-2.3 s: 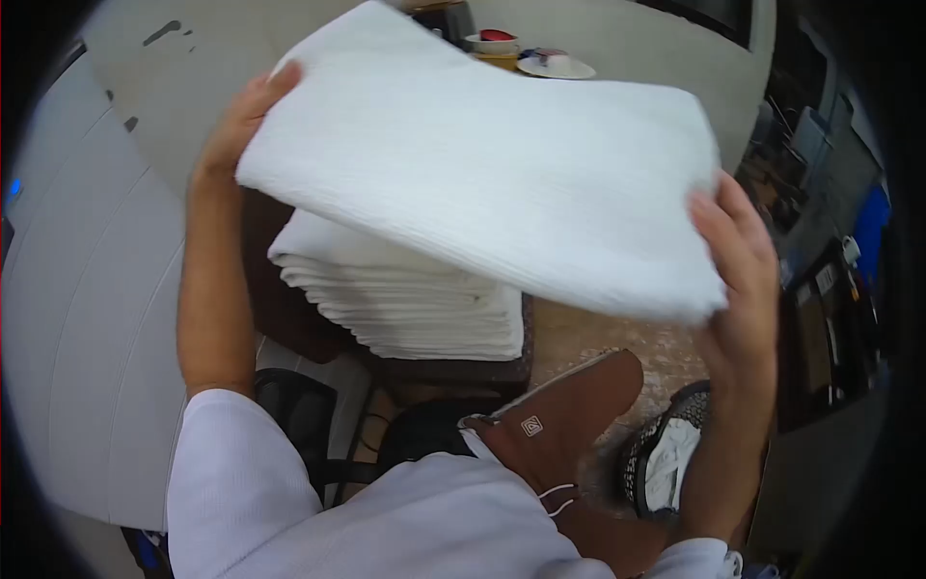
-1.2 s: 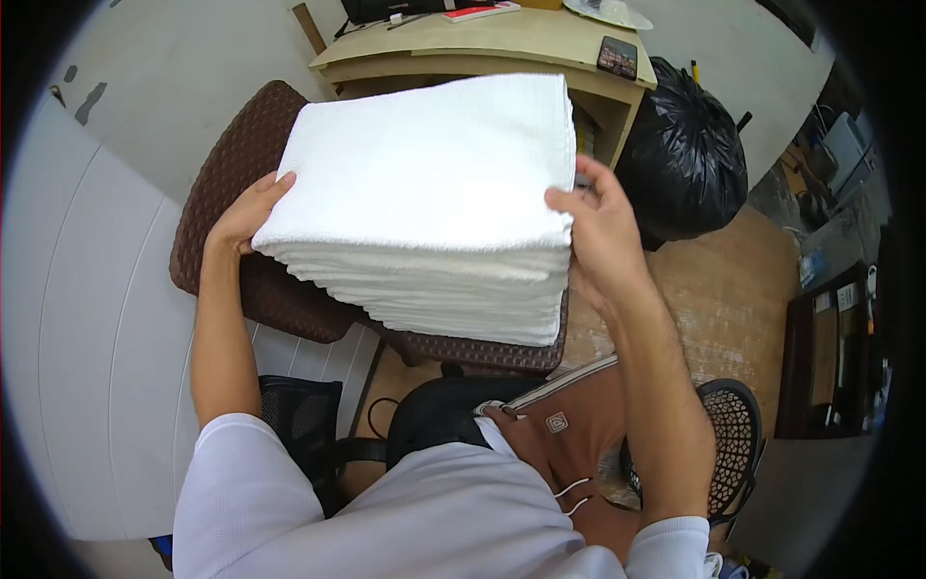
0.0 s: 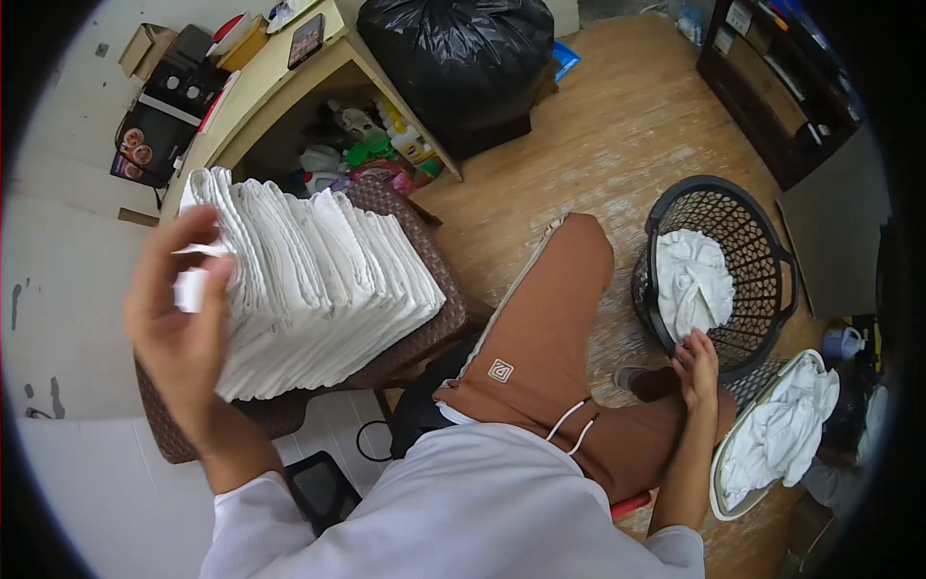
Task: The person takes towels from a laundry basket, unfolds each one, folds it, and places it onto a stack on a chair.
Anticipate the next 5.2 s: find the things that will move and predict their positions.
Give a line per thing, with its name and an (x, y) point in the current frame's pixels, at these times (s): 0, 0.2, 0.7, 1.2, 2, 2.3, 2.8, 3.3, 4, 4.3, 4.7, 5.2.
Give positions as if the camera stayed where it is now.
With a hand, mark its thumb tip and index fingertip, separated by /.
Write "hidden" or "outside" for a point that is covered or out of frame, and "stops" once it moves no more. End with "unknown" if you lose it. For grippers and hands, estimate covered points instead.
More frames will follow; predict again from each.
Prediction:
white towel: (697, 289) (697, 289) (697, 289) (697, 289) (697, 289) (697, 289) (699, 291) (734, 282) (774, 441) (731, 439) (731, 415) (741, 415)
left hand: (226, 257)/(205, 214) (389, 243)/(391, 205) (411, 243)/(407, 244) (479, 106)/(468, 114) (591, 92)/(592, 94) (567, 214)/(569, 193) (567, 203)/(564, 203) (709, 280)/(736, 252) (722, 310)/(729, 296) (708, 412)/(733, 411) (733, 407)/(752, 387) (743, 398)/(742, 391)
right hand: (695, 336)/(693, 329) (688, 333)/(684, 330) (688, 328)/(683, 324) (690, 326)/(684, 323) (695, 340)/(693, 338) (683, 310)/(694, 306) (707, 309)/(715, 305) (744, 297)/(735, 289) (791, 524)/(801, 501) (760, 523)/(753, 512) (731, 440)/(771, 399) (771, 411)/(767, 403)

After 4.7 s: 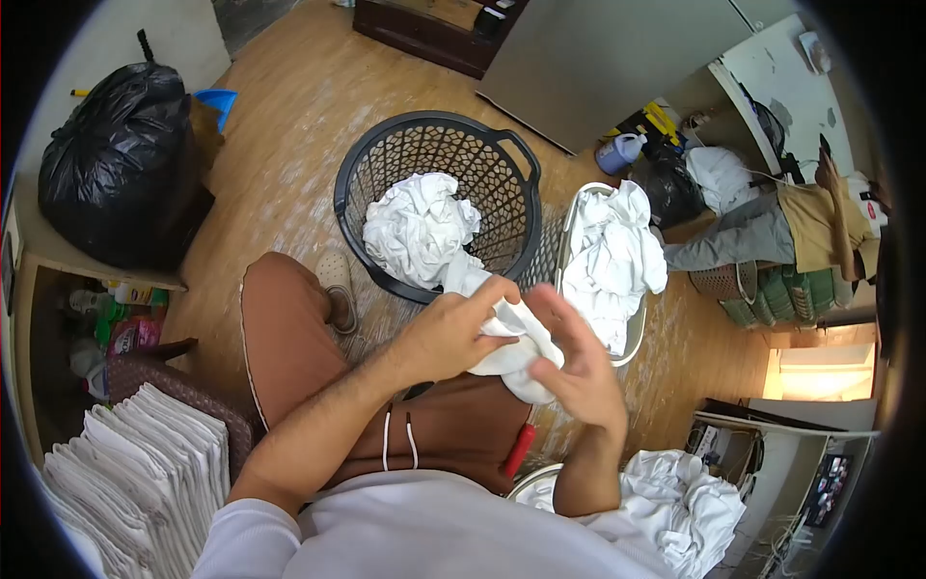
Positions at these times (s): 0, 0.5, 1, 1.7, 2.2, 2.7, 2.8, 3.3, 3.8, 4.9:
white towel: (509, 340) (517, 337) (654, 348) (645, 228) (522, 320) (458, 367) (463, 379) (438, 387) (443, 369) (455, 374)
left hand: (504, 333)/(509, 301) (505, 322)/(501, 313) (549, 300)/(538, 287) outside (137, 145)/(142, 132) (213, 136)/(216, 118) (309, 194)/(348, 182) (452, 313)/(459, 338) (446, 313)/(437, 267) (437, 301)/(437, 298)
right hand: (527, 365)/(544, 292) (549, 309)/(539, 303) unknown

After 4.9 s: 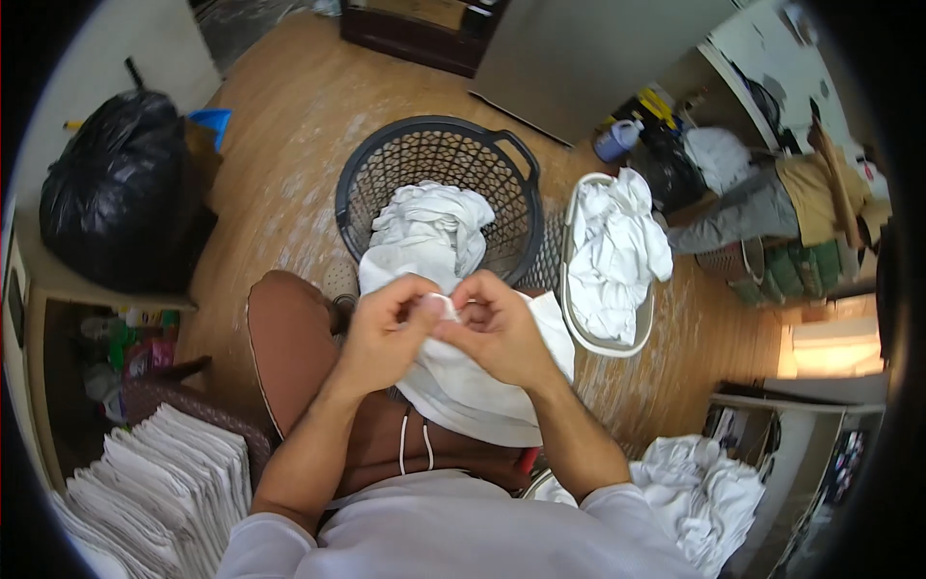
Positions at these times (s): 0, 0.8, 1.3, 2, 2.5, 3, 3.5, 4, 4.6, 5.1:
white towel: (463, 376) (377, 265) (399, 196) (570, 79) (542, 6) (474, 68) (504, 287) (432, 415) (411, 345) (408, 337)
right hand: (438, 326)/(454, 311) (628, 381)/(615, 370) (661, 284)/(651, 281) (859, 190)/(849, 178) (856, 182)/(851, 164) (744, 118)/(736, 112) (766, 370)/(770, 363) (713, 501)/(716, 490) (575, 310)/(568, 308) (570, 383)/(552, 383)

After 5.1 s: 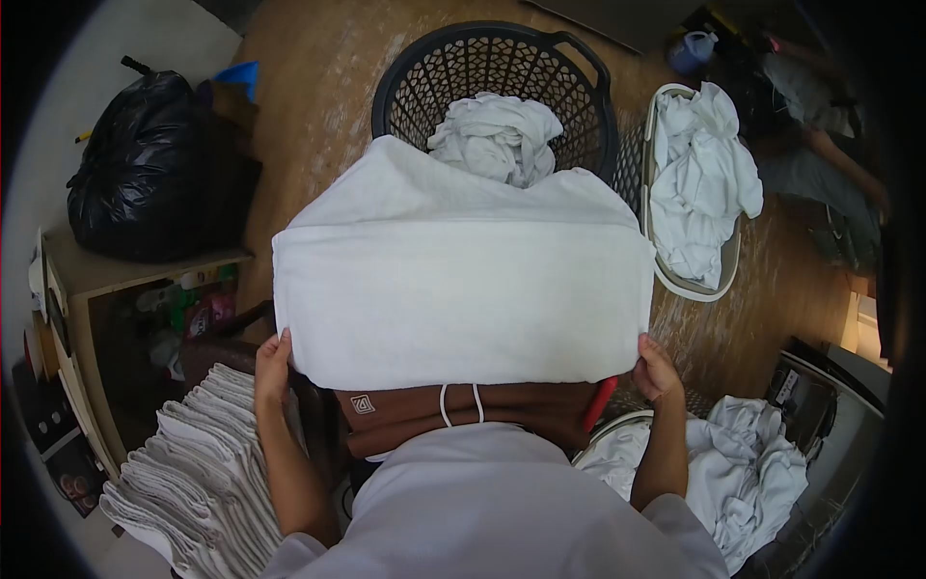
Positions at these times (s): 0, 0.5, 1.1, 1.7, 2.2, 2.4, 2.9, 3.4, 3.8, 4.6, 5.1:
white towel: (463, 275) (468, 294) (465, 296) (478, 296) (473, 296) (476, 294) (472, 295) (472, 290) (462, 263) (471, 341) (505, 341)
left hand: (284, 329)/(297, 331) (259, 362)/(259, 392) (271, 361)/(270, 386) (277, 373)/(266, 391) (289, 353)/(278, 344) (329, 318)/(313, 283) (315, 302)/(297, 295) (306, 200)/(317, 214) (282, 156)/(284, 145) (267, 408)/(273, 395) (354, 391)/(345, 347)
right hand: (647, 332)/(627, 329) (683, 358)/(666, 359) (678, 339)/(656, 337) (684, 350)/(664, 349) (654, 300)/(636, 306) (651, 280)/(639, 278) (646, 262)/(646, 265) (610, 180)/(602, 207) (625, 156)/(612, 145) (671, 353)/(667, 338) (658, 362)/(656, 353)

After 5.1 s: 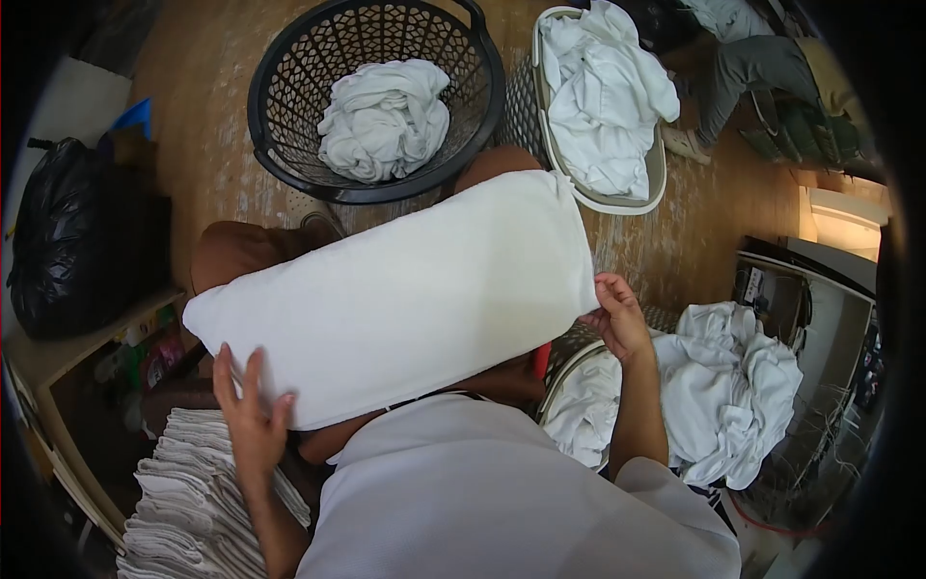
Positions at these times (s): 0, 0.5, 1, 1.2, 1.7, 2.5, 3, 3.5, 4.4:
white towel: (412, 304) (405, 301) (399, 296) (399, 291) (413, 287) (398, 294) (368, 312) (362, 318) (290, 270)
left hand: (281, 396)/(256, 354) (286, 371)/(253, 328) (257, 323)/(223, 288) (255, 321)/(222, 288) (255, 320)/(223, 288) (215, 304)/(193, 281) (178, 315)/(187, 305) (201, 337)/(214, 330) (246, 217)/(243, 196)
right hand: (597, 286)/(592, 277) (588, 240)/(586, 243) (593, 183)/(587, 190) (599, 187)/(595, 197) (564, 181)/(564, 177) (666, 291)/(677, 292) (570, 199)/(549, 197) (567, 234)/(555, 228) (266, 247)/(266, 184)

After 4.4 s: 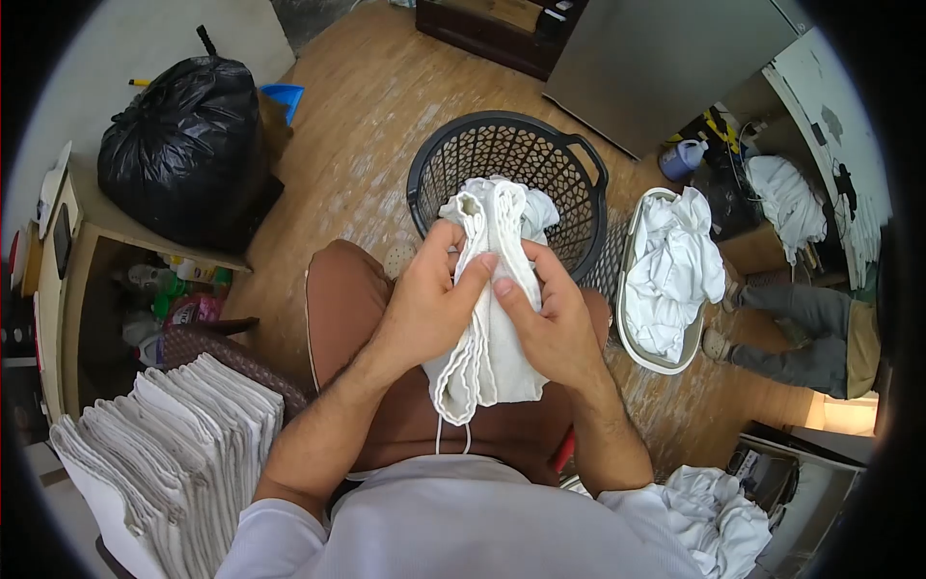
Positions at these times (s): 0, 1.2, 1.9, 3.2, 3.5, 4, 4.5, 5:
white towel: (489, 304) (585, 279) hidden (115, 521) (67, 447) stops
left hand: (485, 257)/(479, 243) (497, 269)/(499, 259) unknown
right hand: (499, 282)/(503, 247) (707, 302)/(692, 258) unknown

